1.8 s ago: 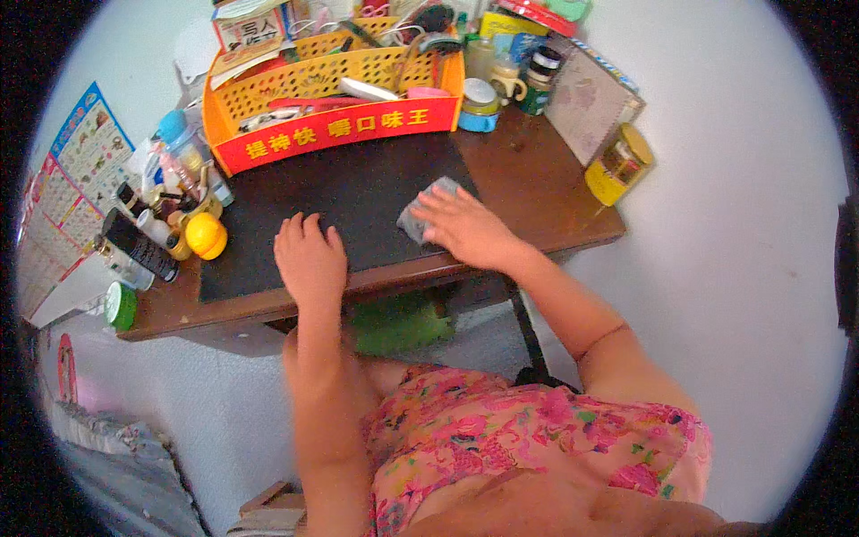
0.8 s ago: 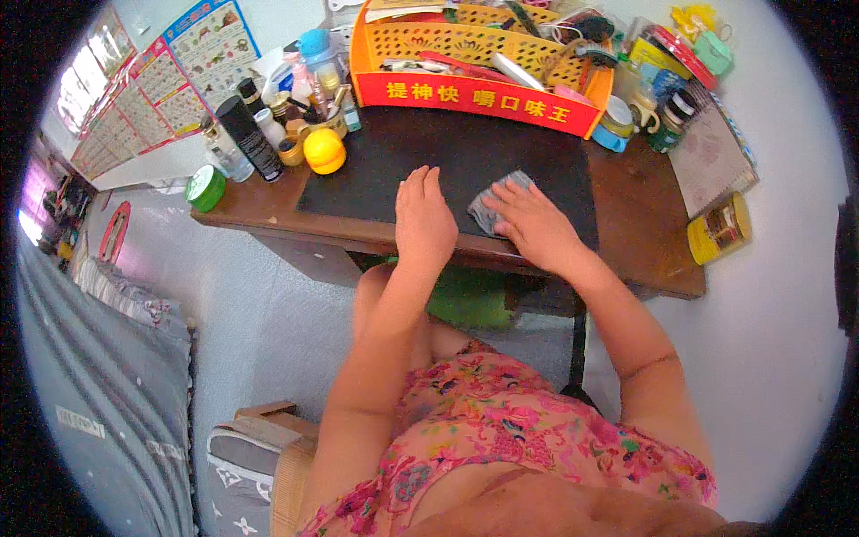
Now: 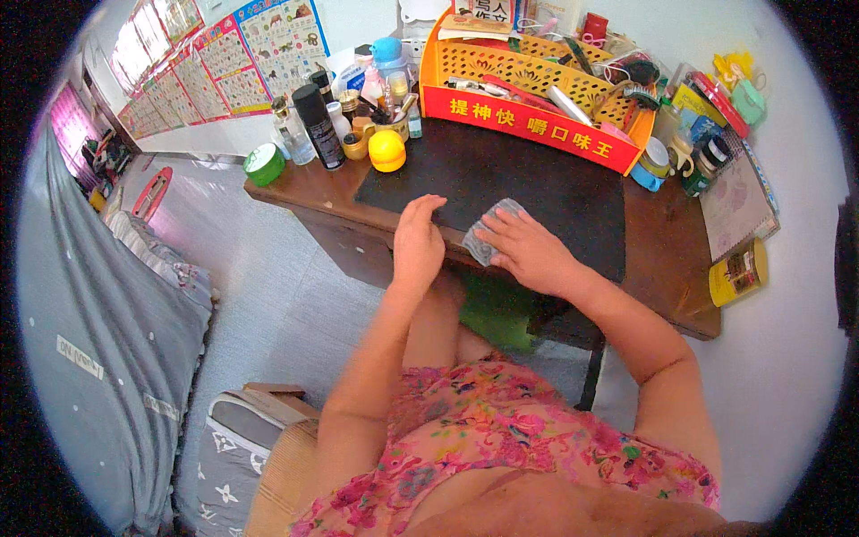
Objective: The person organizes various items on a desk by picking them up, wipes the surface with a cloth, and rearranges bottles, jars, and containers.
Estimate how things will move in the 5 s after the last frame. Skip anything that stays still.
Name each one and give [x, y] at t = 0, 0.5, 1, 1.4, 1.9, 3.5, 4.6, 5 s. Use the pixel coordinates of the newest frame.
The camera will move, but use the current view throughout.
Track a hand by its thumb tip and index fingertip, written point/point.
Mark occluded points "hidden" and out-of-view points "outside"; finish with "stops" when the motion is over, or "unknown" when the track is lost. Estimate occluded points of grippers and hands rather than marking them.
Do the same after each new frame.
gray striped cloth: [491, 231] [447, 137] [470, 211] [455, 174] [449, 176] [493, 168] [486, 185] [486, 185]
black spray can: [318, 126] [318, 126] [318, 126] [318, 126] [318, 126] [326, 118] [676, 173] [691, 168]
left hand: [424, 222]/[437, 199] [425, 192]/[433, 177] [424, 191]/[426, 184] [420, 194]/[424, 187] [417, 191]/[420, 183] [348, 141]/[311, 140] [531, 213]/[524, 169] [506, 213]/[503, 181]
right hand: [493, 258]/[479, 228] [439, 147]/[443, 132] [473, 238]/[461, 209] [453, 193]/[444, 171] [444, 199]/[437, 175] [487, 187]/[483, 163] [631, 180]/[651, 174] [667, 175]/[685, 181]

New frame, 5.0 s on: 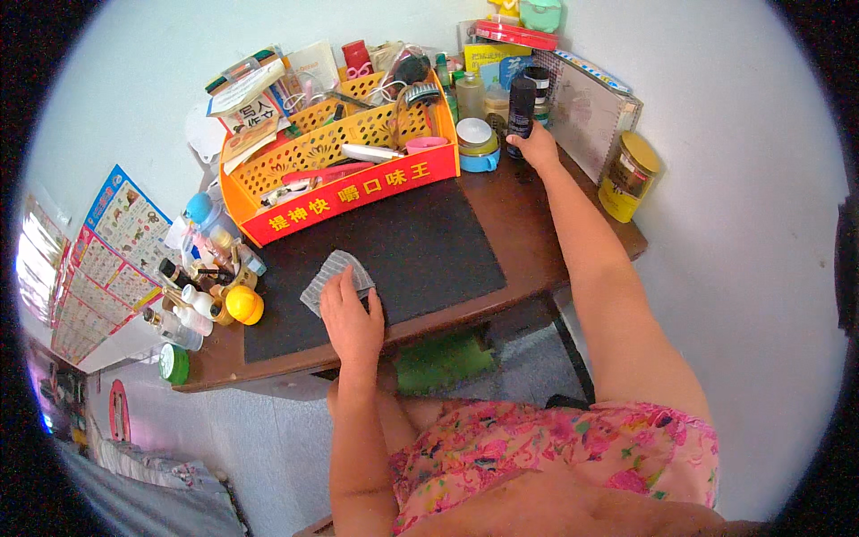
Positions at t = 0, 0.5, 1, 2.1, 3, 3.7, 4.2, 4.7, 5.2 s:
gray striped cloth: [334, 279] [334, 279] [334, 279] [294, 255] [343, 288] [336, 292] [340, 288] stops
black spray can: [519, 114] [516, 113] [510, 111] [502, 109] stops
clear glass bottle: [174, 327] [174, 327] [174, 327] [174, 327] [173, 323] [177, 366] [342, 278] [544, 122] [535, 117]
left hand: [367, 291]/[345, 267] [369, 292]/[348, 269] [369, 291]/[349, 269] [282, 380]/[272, 367] [179, 312]/[155, 326] [192, 360]/[161, 366] [361, 291]/[303, 254] [348, 291]/[324, 271] [350, 296]/[328, 279]
right hand: [503, 135]/[526, 127] [503, 141]/[523, 127] [507, 146]/[519, 131] [297, 277]/[287, 260] [362, 314]/[335, 294] [351, 316]/[326, 295] [362, 310]/[361, 266] [528, 140]/[550, 127] [521, 138]/[543, 129]

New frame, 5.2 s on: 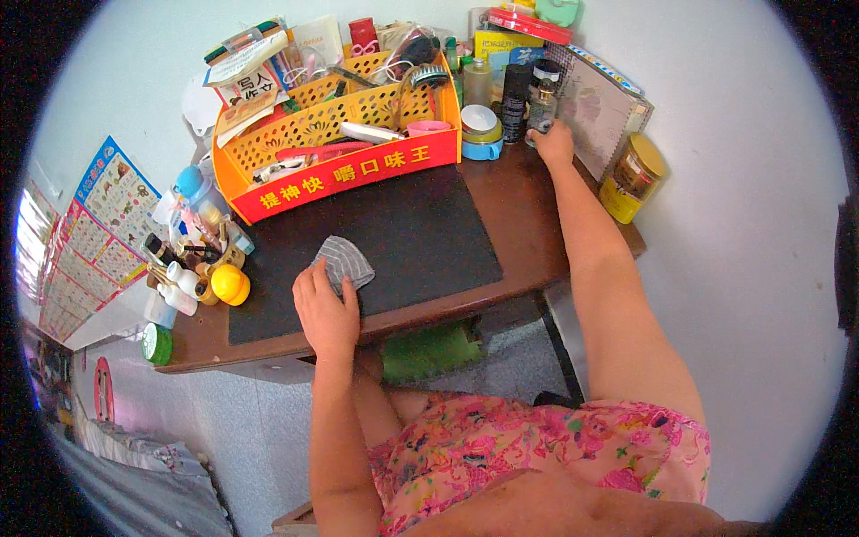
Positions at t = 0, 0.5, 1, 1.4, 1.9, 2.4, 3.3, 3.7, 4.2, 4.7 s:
clear glass bottle: [541, 110] [537, 106] [532, 93] [533, 108] stops
green jar with white label: [157, 344] [157, 344] [157, 344] [157, 344] [160, 338] [233, 336] [555, 153] [557, 148] [560, 146] [552, 138]
left hand: [341, 279]/[319, 260] [343, 280]/[321, 259] [323, 282]/[297, 265] [187, 339]/[159, 366] [172, 333]/[132, 350] [258, 345]/[189, 323] [370, 269]/[342, 235] [375, 270]/[349, 236] stops
right hand: [525, 130]/[548, 123] [519, 127]/[541, 120] [505, 133]/[524, 107] [371, 278]/[340, 237] [368, 296]/[346, 259] [341, 296]/[321, 250] [536, 150]/[564, 125] [538, 146]/[566, 127] [563, 154]/[567, 145] [556, 150]/[565, 132]

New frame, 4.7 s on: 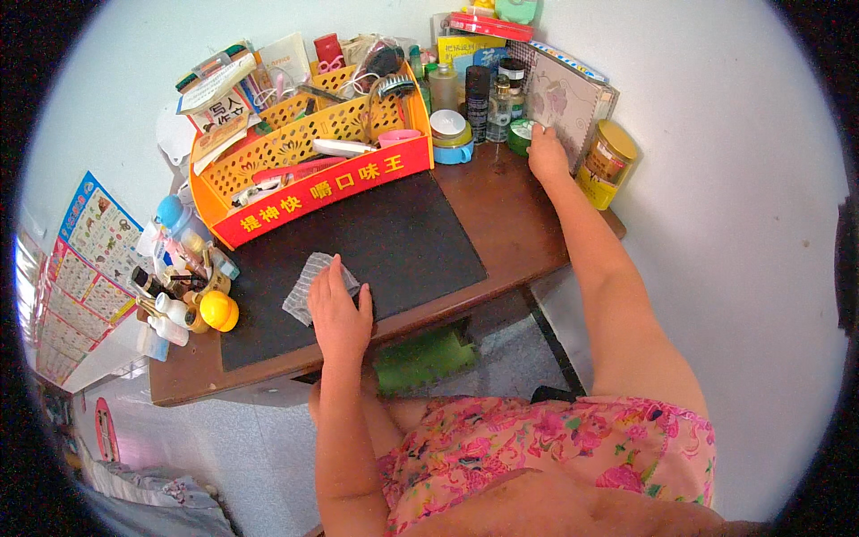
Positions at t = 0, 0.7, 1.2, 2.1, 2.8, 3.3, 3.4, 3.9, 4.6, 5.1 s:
gray striped cloth: [314, 285] [314, 285] [314, 285] [314, 285] [314, 285] [314, 285] [314, 285] [327, 274] [483, 199] [499, 262]
round yellow container: [219, 310] [219, 310] [219, 310] [223, 299] [386, 238] [530, 106] [528, 109] [527, 116] stops
left hand: [359, 286]/[332, 256] [361, 287]/[335, 257] [354, 289]/[345, 266] [240, 301]/[207, 310] [392, 272]/[349, 230] [335, 290]/[309, 273] [335, 290]/[311, 274] [342, 285]/[318, 270] [300, 303]/[291, 293] [298, 302]/[290, 292]
right hand: [528, 147]/[536, 128] [526, 146]/[538, 128] [453, 156]/[455, 145] [349, 304]/[344, 297] [378, 262]/[385, 202] [512, 105]/[544, 98] [509, 108]/[542, 103] [459, 146]/[471, 114] [478, 207]/[475, 187] [496, 273]/[483, 247]

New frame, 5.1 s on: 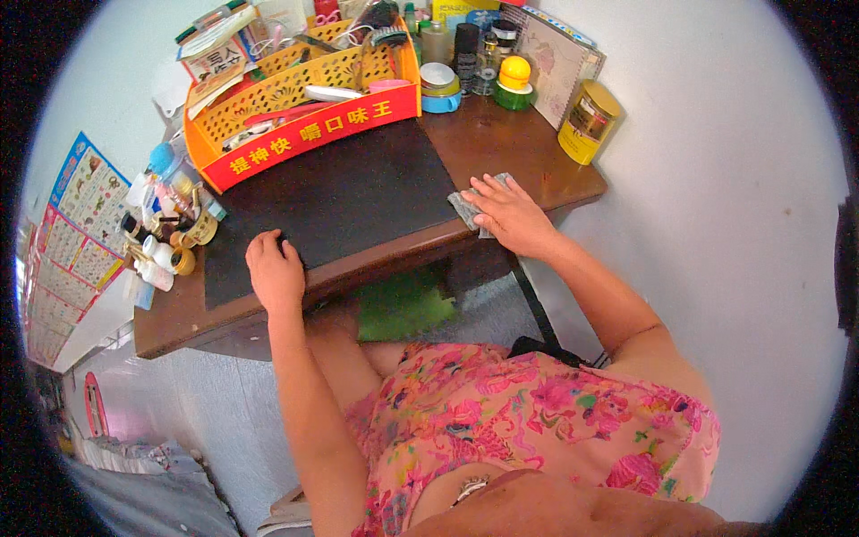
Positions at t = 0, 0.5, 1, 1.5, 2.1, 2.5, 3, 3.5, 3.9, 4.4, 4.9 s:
gray striped cloth: [479, 204] [470, 119] [489, 187] [422, 223] [506, 143] [515, 118] [471, 155] [461, 130] [427, 199] [377, 144] [393, 215]
right hand: [476, 216]/[465, 191] [462, 121]/[465, 108] [490, 192]/[483, 167] [415, 254]/[405, 220] [503, 144]/[505, 132] [506, 121]/[517, 120] [468, 165]/[470, 146] [453, 138]/[463, 123] [424, 221]/[413, 189] [360, 159]/[361, 139] [399, 253]/[385, 217]

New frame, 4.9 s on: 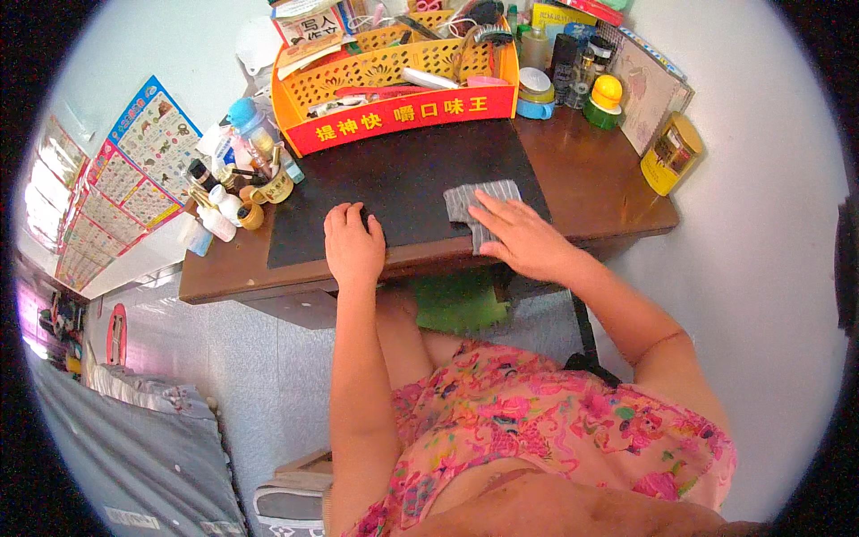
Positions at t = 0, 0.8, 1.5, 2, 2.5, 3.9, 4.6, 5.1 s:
gray striped cloth: [481, 209] [475, 195] [518, 161] [620, 189] [405, 227] [609, 159] [478, 184] [429, 157]
right hand: [479, 248]/[471, 210] [474, 227]/[466, 198] [509, 186]/[505, 162] [611, 206]/[613, 186] [399, 267]/[390, 238] [596, 165]/[603, 150] [473, 211]/[464, 180] [421, 177]/[415, 152]

